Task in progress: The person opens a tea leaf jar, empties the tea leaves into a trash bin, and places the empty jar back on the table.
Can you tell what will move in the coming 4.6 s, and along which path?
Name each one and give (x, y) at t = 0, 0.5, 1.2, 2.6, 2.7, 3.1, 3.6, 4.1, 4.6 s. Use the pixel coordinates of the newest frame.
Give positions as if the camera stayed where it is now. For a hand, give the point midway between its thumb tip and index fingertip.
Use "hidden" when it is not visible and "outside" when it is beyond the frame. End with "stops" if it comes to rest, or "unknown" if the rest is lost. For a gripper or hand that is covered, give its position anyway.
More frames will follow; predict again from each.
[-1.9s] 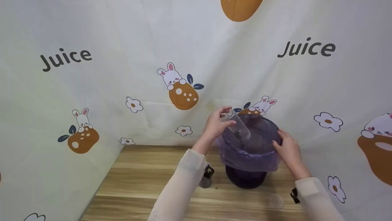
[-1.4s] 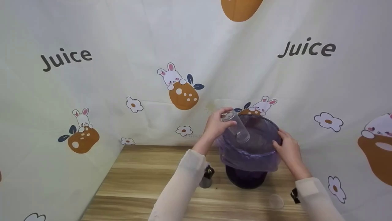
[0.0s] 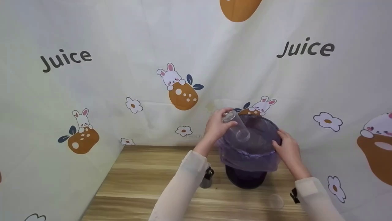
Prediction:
clear plastic tea jar: (236, 126) (240, 126) (239, 127) (234, 124) (233, 124) (230, 122) (227, 122) (226, 120) (223, 117)
left hand: (232, 117) (233, 116) (233, 118) (225, 116) (224, 116) (220, 114) (217, 115) (213, 118) (209, 121)

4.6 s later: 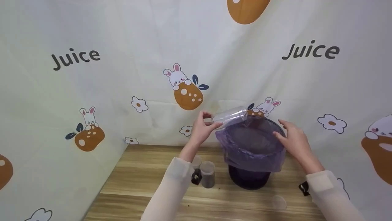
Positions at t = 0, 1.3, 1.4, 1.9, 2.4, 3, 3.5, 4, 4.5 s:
clear plastic tea jar: (228, 117) (218, 121) (216, 122) (208, 128) (205, 132) (203, 137) (202, 139) (201, 144) (198, 148)
left hand: (214, 121) (208, 126) (206, 127) (200, 132) (196, 137) (193, 141) (191, 144) (189, 149) (187, 152)
right hand: (275, 128) (272, 133) (274, 134) (278, 137) (282, 141) (284, 154) (284, 167) (281, 179) (278, 187)

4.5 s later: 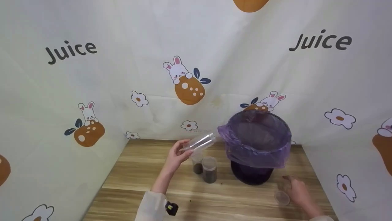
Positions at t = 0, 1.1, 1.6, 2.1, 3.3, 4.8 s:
round translucent jar lid: (282, 198) (281, 198) (280, 198) (282, 197) (297, 175) (296, 140)
right hand: (281, 183) (278, 194) (276, 198) (278, 196) (293, 173) (292, 139)

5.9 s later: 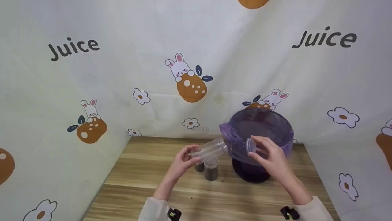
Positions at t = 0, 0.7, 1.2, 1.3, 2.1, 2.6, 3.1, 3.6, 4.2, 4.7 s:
clear plastic tea jar: (209, 151) (217, 158) (217, 159) (218, 159) (217, 162) (218, 162) stops
round translucent jar lid: (251, 147) (237, 152) (236, 155) (236, 155) (235, 158) (236, 159) (236, 160) stops
left hand: (197, 155) (203, 160) (204, 161) (204, 161) (205, 163) (206, 163) (207, 164) stops
right hand: (247, 147) (234, 153) (233, 155) (233, 156) (233, 159) (233, 160) (234, 161) stops

